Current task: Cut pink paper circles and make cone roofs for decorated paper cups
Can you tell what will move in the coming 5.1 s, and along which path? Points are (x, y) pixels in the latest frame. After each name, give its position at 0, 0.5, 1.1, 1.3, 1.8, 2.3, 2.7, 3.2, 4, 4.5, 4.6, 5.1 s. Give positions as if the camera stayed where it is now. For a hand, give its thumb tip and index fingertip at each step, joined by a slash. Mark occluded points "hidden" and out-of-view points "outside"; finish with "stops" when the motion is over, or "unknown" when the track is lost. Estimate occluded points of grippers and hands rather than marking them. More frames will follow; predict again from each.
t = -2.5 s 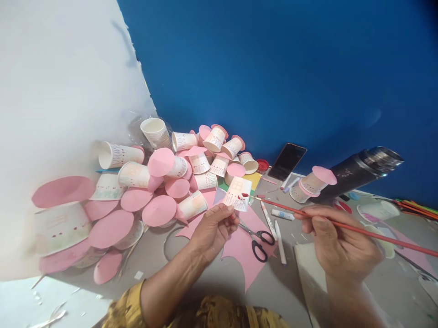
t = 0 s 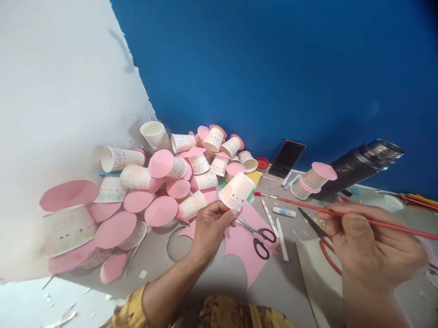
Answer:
decorated white paper cup: (237, 190) (241, 195) (241, 195) (242, 197) (243, 197) (238, 191) (241, 191) (249, 198) (247, 195) (250, 197) (251, 198) (252, 202)
long red paintbrush: (348, 225) (343, 230) (344, 230) (345, 228) (338, 149) (278, 133) stops
small white and blue glue tube: (284, 212) (284, 212) (284, 212) (284, 212) (284, 212) (284, 212) (284, 212) (284, 212) (284, 212) (284, 212) (284, 210) (290, 204)
left hand: (239, 210)/(232, 217) (239, 214)/(235, 221) (239, 214)/(235, 221) (239, 215)/(235, 222) (239, 209)/(229, 218) (233, 202)/(225, 211) (238, 204)/(231, 210) (243, 209)/(238, 212) (244, 207)/(237, 210) (247, 210)/(239, 213) stops

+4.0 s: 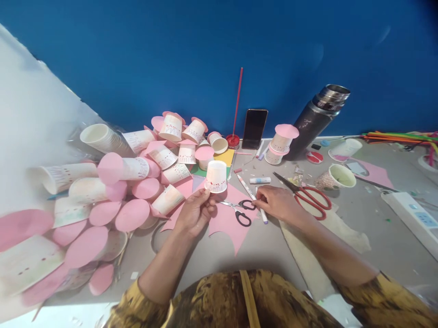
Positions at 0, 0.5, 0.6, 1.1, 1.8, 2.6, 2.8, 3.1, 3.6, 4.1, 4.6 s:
decorated white paper cup: (216, 177) (219, 178) (220, 179) (222, 182) (225, 186) (222, 176) (224, 173) (233, 164) (248, 162) (253, 162) (253, 162)
small white and blue glue tube: (260, 180) (260, 180) (260, 180) (263, 174) (269, 180) (258, 183) (266, 182) (274, 175) (281, 171) (283, 171) (266, 180)
white marker with purple end: (262, 211) (264, 202) stops
left hand: (214, 189)/(209, 193) (216, 191)/(211, 195) (216, 191)/(212, 197) (217, 193)/(215, 196) (218, 191)/(213, 196) (214, 190)/(213, 194) (217, 183)/(213, 187) (229, 175)/(229, 179) (243, 169)/(247, 176) (233, 187)/(234, 191) (223, 212)/(225, 215)
right hand: (255, 200)/(260, 202) (266, 183)/(266, 183) (267, 181)/(265, 177) (265, 177)/(264, 175) (269, 178)/(270, 179) (257, 172)/(256, 179) (266, 172)/(261, 178) (276, 165)/(269, 173) (282, 161)/(280, 171) (284, 162)/(284, 170) (271, 183)/(267, 179)

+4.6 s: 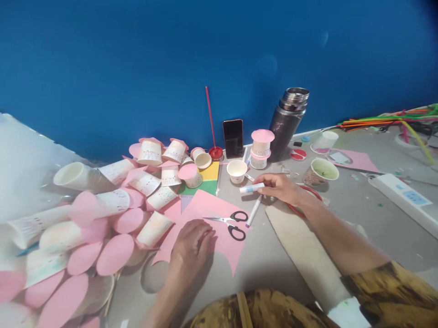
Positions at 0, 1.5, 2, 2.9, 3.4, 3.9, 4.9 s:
black-handled scissors: (229, 221) (241, 210) (248, 196) (244, 197) (245, 198) (245, 200) (282, 248)
pink paper sheet with cut-outs: (214, 224) (218, 224) (235, 237) (236, 242) stops
thin metal bangle ring: hidden (183, 235) (183, 235) (185, 232) (230, 223) stops
left hand: (212, 231)/(215, 234) (237, 265)/(238, 248) (241, 269)/(236, 246) (189, 245)/(191, 249) (231, 238)/(232, 245) (231, 252)/(237, 249) (220, 259)/(226, 240)
right hand: (257, 190)/(253, 187) (247, 214)/(249, 214) (244, 204)/(245, 198) (246, 207)/(245, 202) (246, 204)/(245, 200) (249, 205)/(247, 201) (289, 253)/(283, 246)

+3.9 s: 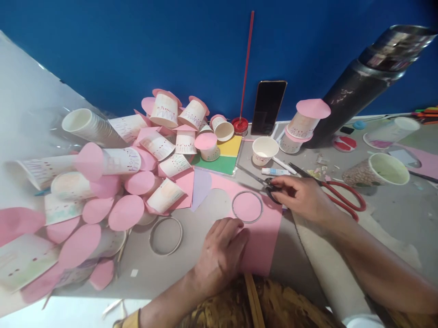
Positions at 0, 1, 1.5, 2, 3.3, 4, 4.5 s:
black-handled scissors: (266, 185) (294, 242) (288, 249) stops
white marker with purple end: (281, 195) (281, 195) (281, 195) (281, 195) (281, 195) (285, 197) (289, 182)
left hand: (243, 236)/(250, 235) (230, 240)/(239, 223) (230, 242)/(239, 224) (231, 240)/(241, 225) (226, 237)/(239, 225) (225, 236)/(238, 225) (243, 216)/(240, 195)
right hand: (272, 192)/(269, 187) (311, 253)/(303, 243) (304, 254)/(303, 255) (259, 220)/(250, 219) (296, 195)/(281, 191) (294, 193)/(284, 195) (289, 174)/(286, 179)

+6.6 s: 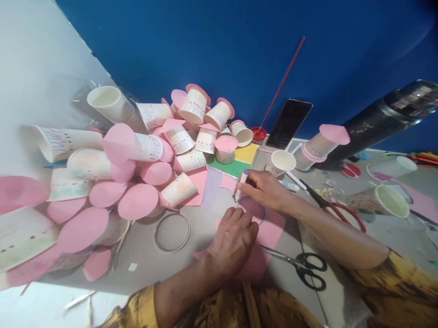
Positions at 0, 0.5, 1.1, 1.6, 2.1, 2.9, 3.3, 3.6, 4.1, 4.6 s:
white marker with purple end: (241, 185) (252, 181) (288, 201) (287, 231) (308, 237) (289, 249) (263, 254) (259, 250) (304, 243) (296, 215)
left hand: (250, 229)/(249, 237) (249, 229)/(249, 236) (250, 225)/(248, 233) (252, 225)/(250, 231) (254, 227)/(255, 228) (244, 213)/(255, 203) (244, 213)/(253, 206) (244, 213)/(253, 206) (243, 212)/(254, 204) (274, 267)/(275, 234)
right hand: (238, 183)/(247, 190) (252, 177)/(258, 186) (286, 200)/(284, 205) (285, 228)/(279, 229) (308, 236)/(301, 236) (286, 249)/(280, 245) (259, 254)/(252, 245) (258, 250)/(248, 243) (300, 244)/(291, 237) (293, 218)/(287, 214)

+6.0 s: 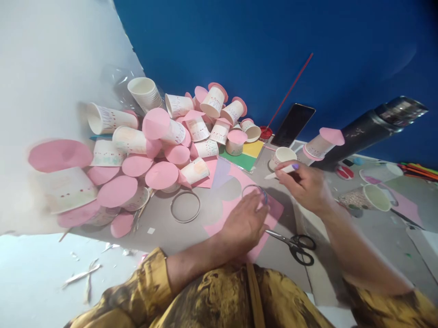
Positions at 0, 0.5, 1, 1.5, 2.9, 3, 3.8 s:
black-handled scissors: (290, 243) (290, 243) (290, 243) (290, 243) (290, 244) (299, 243) (299, 176)
pink paper sheet with cut-outs: (245, 204) (245, 204) (253, 211) (309, 174) (258, 183) (255, 183) (268, 198)
thin metal bangle ring: (254, 198) (245, 199) (223, 192) (232, 182) hidden hidden hidden
white marker with purple end: (283, 171) (298, 194) (308, 191) stops
left hand: (267, 227)/(269, 207) (246, 210)/(251, 182) (226, 200)/(225, 179) (242, 193)/(232, 167) (242, 167)/(232, 175) (242, 168)/(232, 176) (262, 187)/(250, 183)
right hand: (279, 172)/(276, 172) (309, 212)/(299, 204) (274, 205)/(276, 204) (323, 187)/(326, 192) (301, 255)/(299, 255) (303, 252)/(302, 254) (276, 189)/(280, 187)

